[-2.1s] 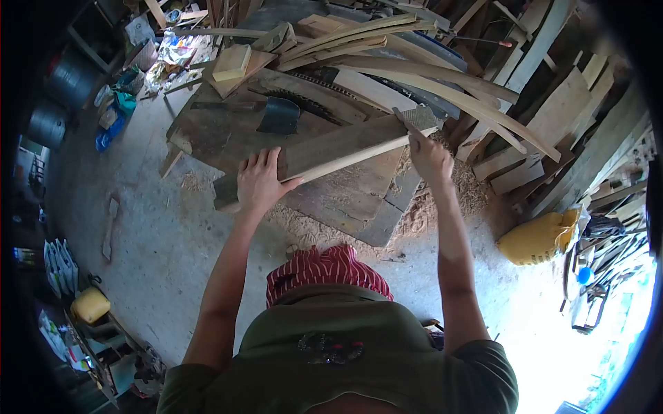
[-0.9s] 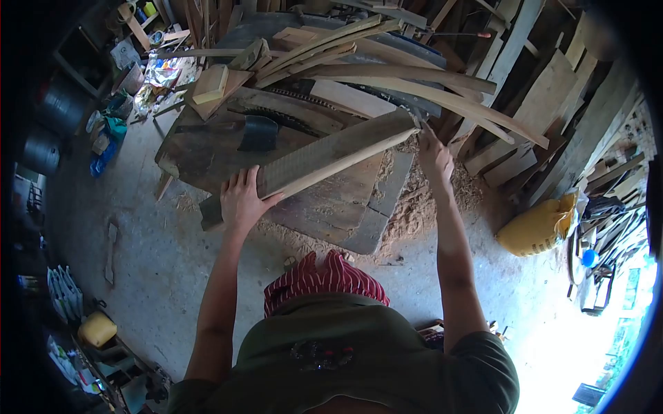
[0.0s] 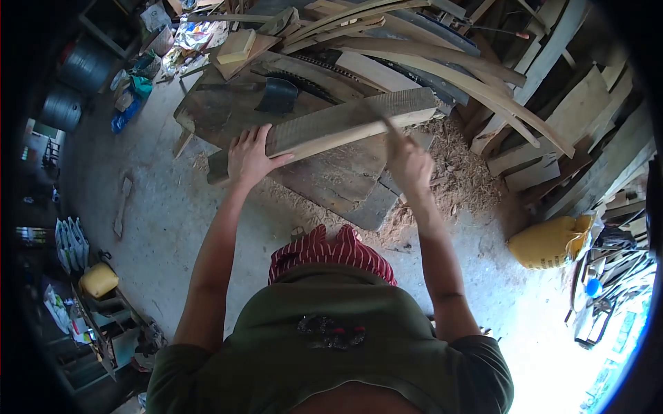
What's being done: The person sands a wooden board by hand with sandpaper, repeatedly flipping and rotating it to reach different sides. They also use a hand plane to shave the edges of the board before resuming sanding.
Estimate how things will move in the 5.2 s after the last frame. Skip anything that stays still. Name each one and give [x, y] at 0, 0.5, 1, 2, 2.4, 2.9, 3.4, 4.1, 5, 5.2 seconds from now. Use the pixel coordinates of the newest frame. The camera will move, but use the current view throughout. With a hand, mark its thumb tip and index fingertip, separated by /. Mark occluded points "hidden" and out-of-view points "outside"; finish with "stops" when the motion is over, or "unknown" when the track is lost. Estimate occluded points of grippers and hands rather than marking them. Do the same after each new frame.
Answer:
thick curved wooden board: [323, 129] [323, 128] [324, 128] [325, 135] [328, 134] [330, 133] [328, 142] [328, 143] [323, 137] [323, 137]
narrow metal scraping blade: [383, 118] [353, 138] [368, 133] [421, 95] [464, 119] [444, 84] [384, 59] [448, 47] [446, 52] hidden
left hand: [290, 157]/[269, 127] [289, 156]/[269, 125] [289, 156]/[269, 125] [286, 156]/[266, 126] [288, 156]/[266, 123] [324, 136]/[306, 109] [325, 137]/[301, 111] [328, 136]/[301, 111] [259, 114]/[269, 101] [260, 106]/[265, 101]
right hand: [396, 140]/[403, 131] [368, 160]/[359, 137] [387, 155]/[384, 147] [430, 126]/[430, 111] [466, 142]/[472, 133] [444, 101]/[447, 90] [396, 80]/[389, 64] [450, 60]/[447, 47] [482, 147]/[481, 137] [473, 157]/[472, 145]

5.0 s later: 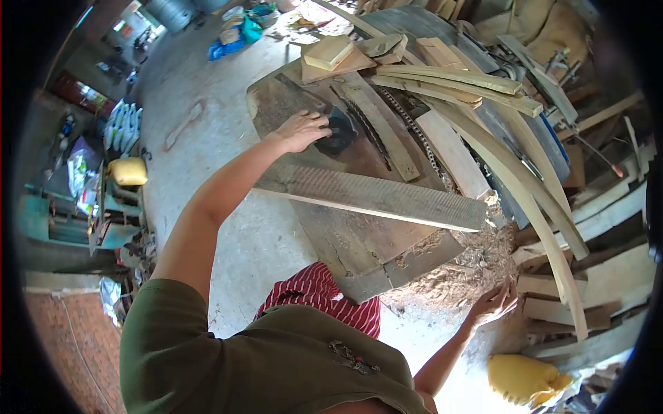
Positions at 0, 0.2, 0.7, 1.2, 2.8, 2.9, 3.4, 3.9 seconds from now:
dark sandpaper sheet: [336, 132] [345, 124] [308, 129] [293, 185] [416, 197] [500, 244] [517, 241] [489, 199]
left hand: [312, 140]/[328, 132] [317, 132]/[325, 129] [287, 114]/[288, 113] [241, 192]/[243, 167] [260, 189]/[250, 156] stops
right hand: [502, 287]/[508, 277] [481, 299]/[487, 288] [317, 219]/[343, 189] [281, 216]/[281, 196] [340, 197]/[355, 177] [484, 230]/[495, 229] [496, 227]/[514, 216] [479, 193]/[480, 191]

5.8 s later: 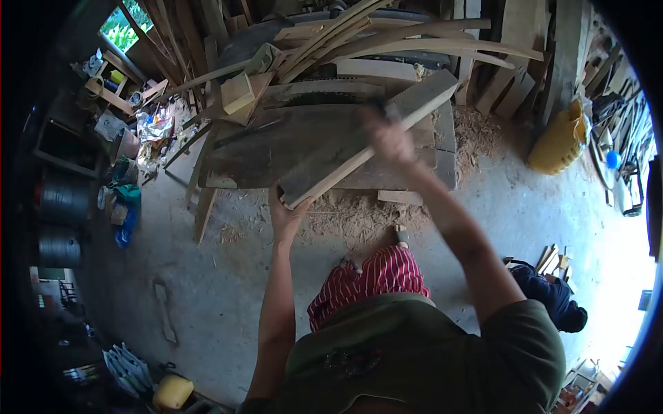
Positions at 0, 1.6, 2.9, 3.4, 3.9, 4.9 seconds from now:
thick curved wooden board: [365, 140] [383, 125] [387, 151] [391, 155] [394, 151] [405, 146]
dark sandpaper sheet: [381, 113] [457, 70] [461, 66] [434, 93] [306, 187] [484, 88]
left hand: [311, 196]/[289, 179] [307, 201]/[298, 202] [323, 200]/[316, 211] [335, 205]/[318, 209] [325, 213]/[309, 216] [329, 204]/[310, 204]
right hand: [361, 142]/[355, 125] [445, 75]/[443, 74] [452, 73]/[447, 61] [447, 104]/[442, 86] [337, 182]/[318, 171] [478, 101]/[478, 98]

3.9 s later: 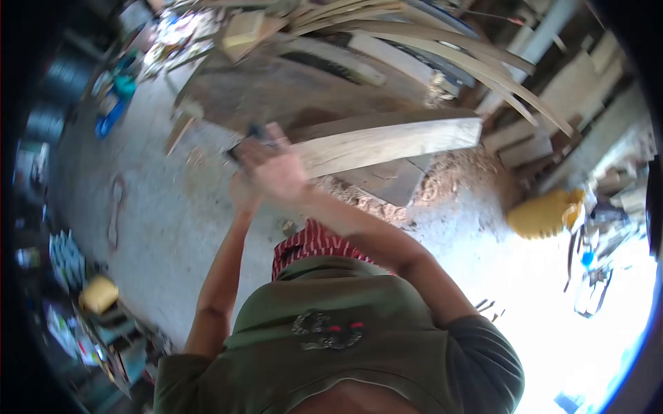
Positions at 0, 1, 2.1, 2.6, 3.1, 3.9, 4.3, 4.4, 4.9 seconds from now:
thick curved wooden board: [363, 142] [349, 144] [351, 157] [355, 154] [359, 146] [338, 127] [337, 124] [339, 123] [352, 123]
dark sandpaper sheet: [252, 143] [489, 125] [404, 126] [432, 128] [483, 111] [460, 90] [422, 103] [359, 110] [398, 105]
left hand: [270, 173]/[254, 171] [271, 168]/[256, 160] [272, 178]/[258, 168] [273, 180]/[261, 170] [270, 158]/[257, 155] [230, 126]/[227, 143] [221, 159]/[236, 163] [222, 163]/[238, 167] [211, 177]/[224, 176]
right hand: [284, 150]/[270, 132] [475, 134]/[477, 131] [412, 140]/[407, 126] [435, 144]/[434, 142] [484, 109]/[481, 107] [452, 92]/[457, 88] [407, 113]/[410, 90] [354, 126]/[350, 103] [389, 120]/[388, 100]

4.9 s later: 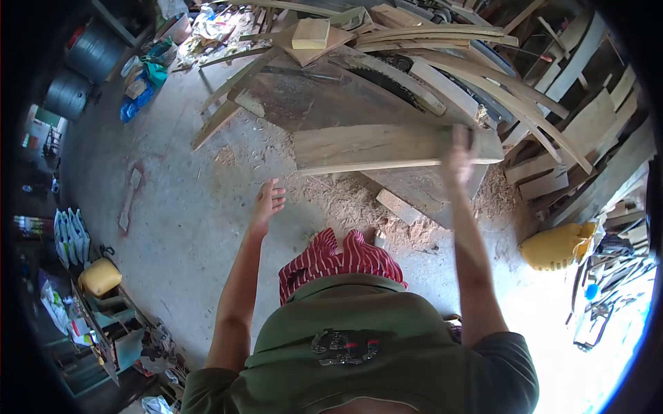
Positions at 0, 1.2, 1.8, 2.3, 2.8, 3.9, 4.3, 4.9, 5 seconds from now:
dark sandpaper sheet: [459, 138] [449, 150] [492, 155] [505, 143] [491, 147] [519, 164] [419, 154] [502, 147] [465, 141]
left hand: [269, 179]/[278, 180] [267, 152]/[279, 155] [347, 128]/[341, 106] [358, 130]/[353, 108] [361, 130]/[356, 107] [310, 127]/[293, 106] [312, 170]/[283, 126] [314, 162]/[294, 113] [315, 162]/[297, 114]
right hand: [450, 150]/[450, 131] [423, 158]/[430, 137] [470, 157]/[479, 139] [486, 143]/[495, 126] [481, 149]/[489, 136] [513, 162]/[517, 149] [419, 171]/[421, 148] [487, 159]/[496, 143] [455, 158]/[462, 135]

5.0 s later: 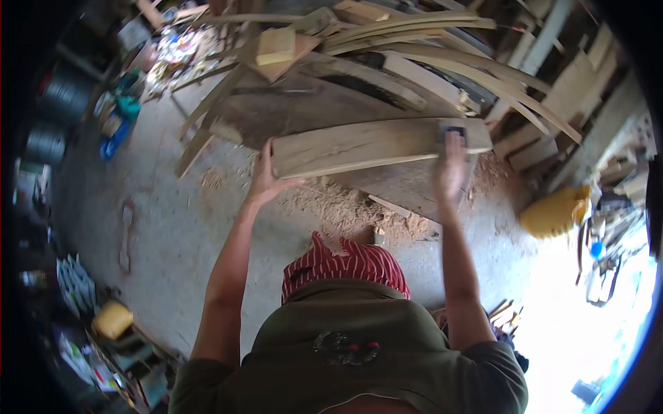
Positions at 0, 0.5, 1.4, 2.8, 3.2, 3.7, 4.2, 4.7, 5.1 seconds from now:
thick curved wooden board: [379, 144] [383, 144] [395, 140] [382, 141] [371, 143] [379, 142] [396, 141] stops
dark sandpaper sheet: [452, 138] [451, 129] [480, 126] [296, 148] [444, 144] [374, 140] [287, 159] [461, 130] [504, 139]
right hand: [444, 155]/[449, 132] [441, 147]/[440, 124] [468, 141]/[472, 122] [324, 157]/[305, 138] [427, 153]/[425, 131] [377, 164]/[371, 139] [301, 175]/[290, 152] [451, 143]/[456, 126] [496, 144]/[495, 143]

